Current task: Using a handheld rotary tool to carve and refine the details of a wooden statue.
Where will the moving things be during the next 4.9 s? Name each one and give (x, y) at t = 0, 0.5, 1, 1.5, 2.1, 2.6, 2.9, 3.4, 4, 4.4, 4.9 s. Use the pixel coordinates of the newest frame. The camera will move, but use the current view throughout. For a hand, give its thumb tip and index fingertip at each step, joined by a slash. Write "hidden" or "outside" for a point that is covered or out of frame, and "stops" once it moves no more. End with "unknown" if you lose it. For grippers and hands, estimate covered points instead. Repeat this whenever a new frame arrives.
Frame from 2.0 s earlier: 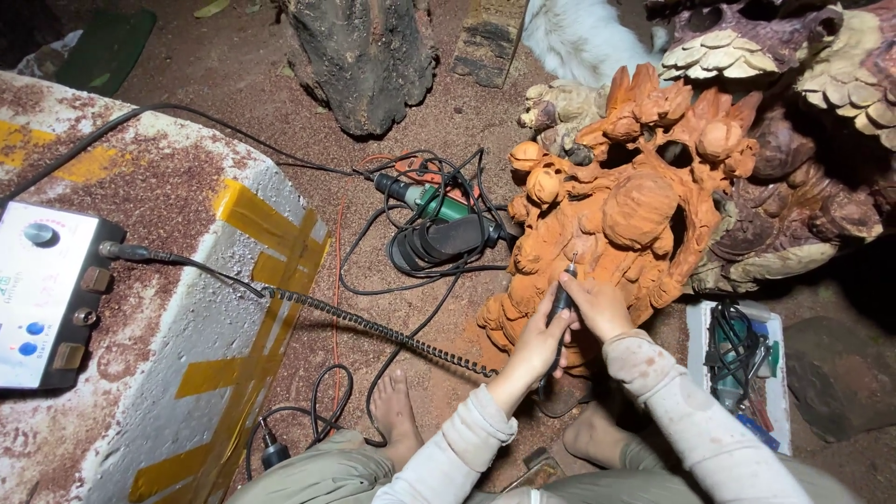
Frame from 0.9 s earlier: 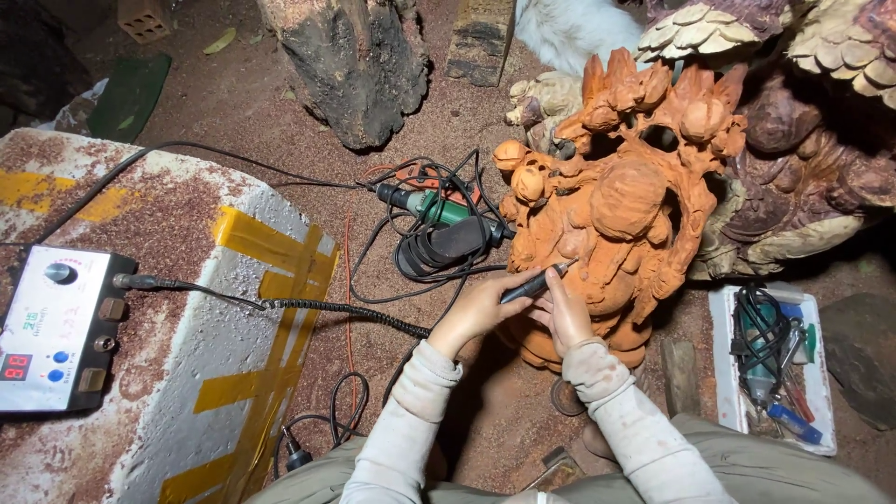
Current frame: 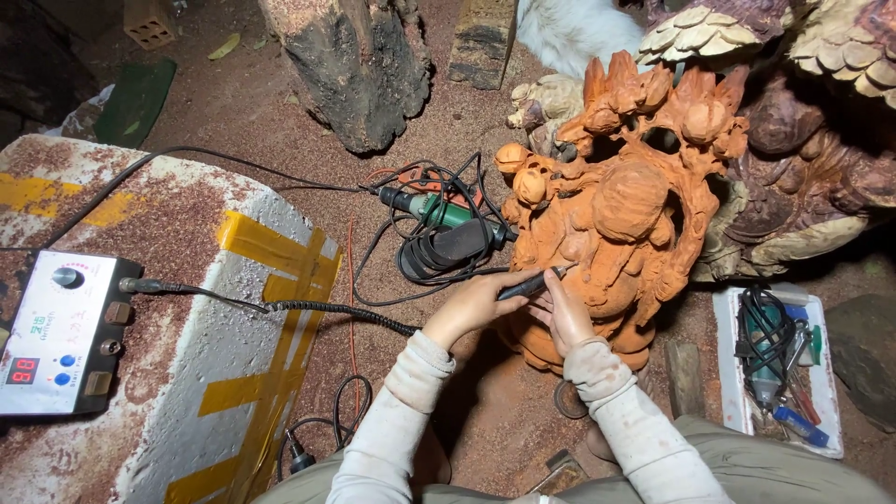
dark pen-style rotary carving tool: (524, 287) (523, 287) (523, 286) (522, 284) (528, 271) stops
left hand: (524, 304)/(536, 274) (524, 305)/(536, 274) (523, 302)/(537, 270) (522, 300)/(534, 268) (528, 287)/(538, 258) stops
right hand: (547, 269)/(537, 275) (548, 270)/(539, 274) (545, 268)/(536, 271) (546, 266)/(535, 271) (549, 252)/(539, 255) stops

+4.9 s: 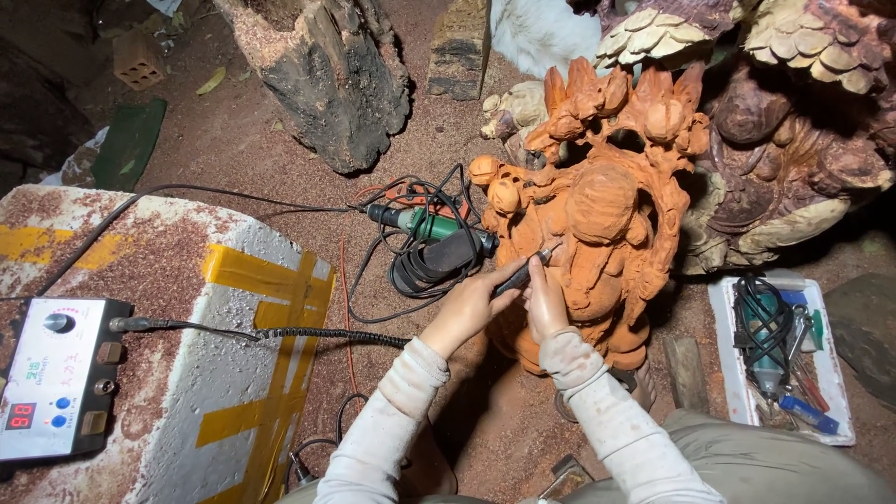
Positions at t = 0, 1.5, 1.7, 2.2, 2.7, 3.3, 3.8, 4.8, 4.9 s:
dark pen-style rotary carving tool: (515, 279) (523, 287) (523, 303) (528, 317) (530, 312) (538, 314) (536, 307) stops
left hand: (515, 291)/(524, 260) (526, 306)/(527, 266) (527, 321)/(517, 284) (527, 332)/(521, 300) (531, 319)/(525, 291) (535, 326)/(533, 291) (536, 320)/(537, 281) stops
right hand: (536, 259)/(530, 260) (533, 262)/(528, 267) (522, 282)/(521, 291) (528, 293)/(527, 318) (536, 286)/(534, 307) (549, 287)/(547, 299) (549, 278)/(545, 287) stops

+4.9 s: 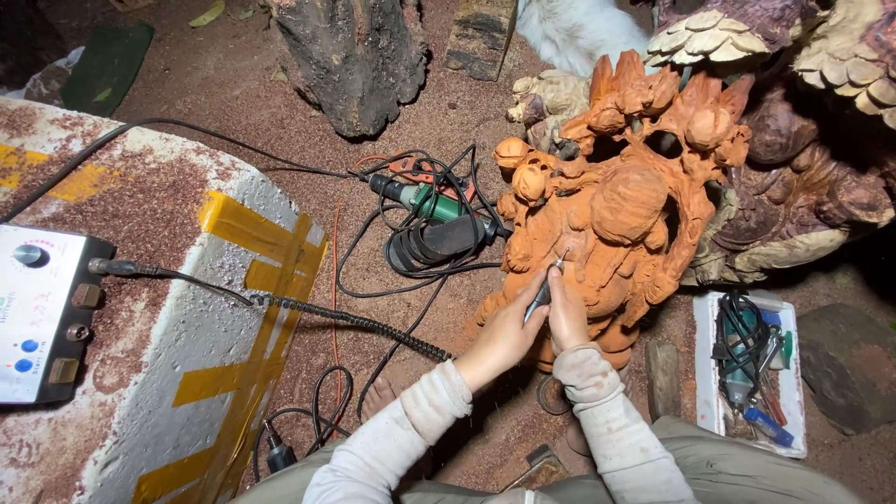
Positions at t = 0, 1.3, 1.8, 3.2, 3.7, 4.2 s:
dark pen-style rotary carving tool: (542, 295) (540, 291) (543, 290) (535, 294) (531, 302) (595, 326)
left hand: (547, 310)/(548, 270) (545, 305)/(547, 268) (546, 302)/(551, 267) (539, 310)/(548, 273) (539, 321)/(546, 284) (595, 351)/(586, 306)
right hand: (552, 271)/(547, 275) (550, 268)/(541, 269) (558, 264)/(547, 260) (550, 269)/(545, 271) (545, 280)/(536, 284) (620, 304)/(613, 299)

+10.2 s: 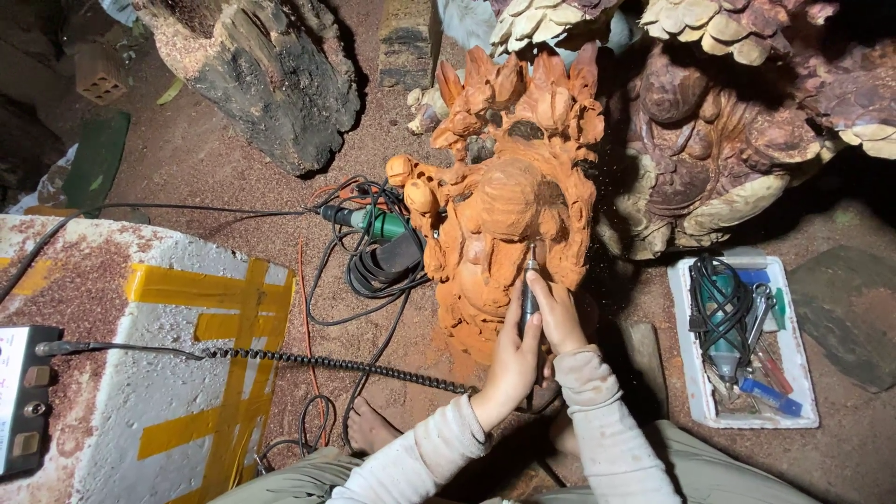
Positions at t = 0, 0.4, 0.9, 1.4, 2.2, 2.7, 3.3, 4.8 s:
dark pen-style rotary carving tool: (529, 295) (528, 307) (446, 338) (442, 382) (442, 363) (476, 347) (542, 308) (539, 305)
left hand: (535, 316)/(521, 282) (528, 337)/(517, 291) (431, 402)/(419, 347) (427, 449)/(408, 385) (420, 428)/(411, 361) (448, 413)/(449, 348) (534, 328)/(539, 295) (539, 325)/(531, 290)
right hand: (528, 275)/(525, 305) (539, 287)/(526, 299) (468, 295)/(452, 307) (461, 332)/(441, 342) (464, 317)/(446, 325) (503, 307)/(481, 311) (549, 285)/(543, 306) (540, 280)/(532, 302)

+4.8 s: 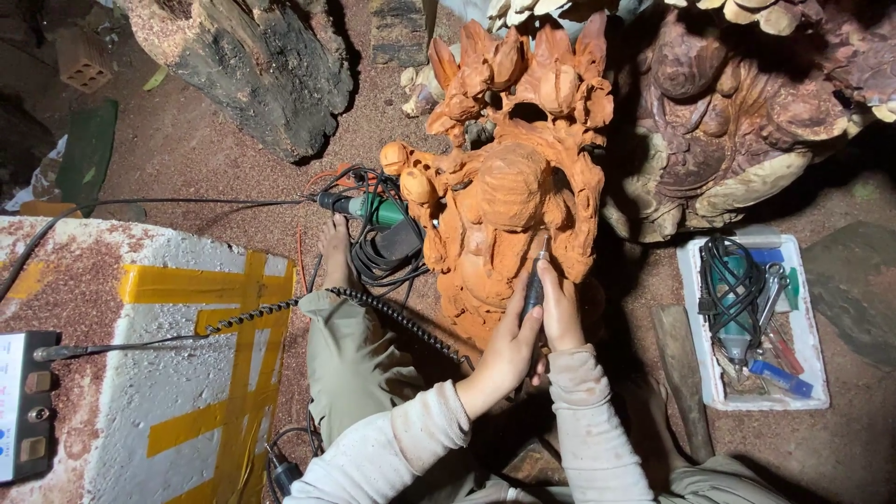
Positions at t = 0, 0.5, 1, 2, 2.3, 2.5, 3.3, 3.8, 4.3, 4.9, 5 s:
right hand: (535, 264)/(527, 286) (530, 259)/(523, 286) (534, 264)/(526, 293) (535, 265)/(527, 300) (531, 265)/(525, 300) (528, 269)/(524, 306) (536, 262)/(529, 293) (531, 262)/(524, 294) stops

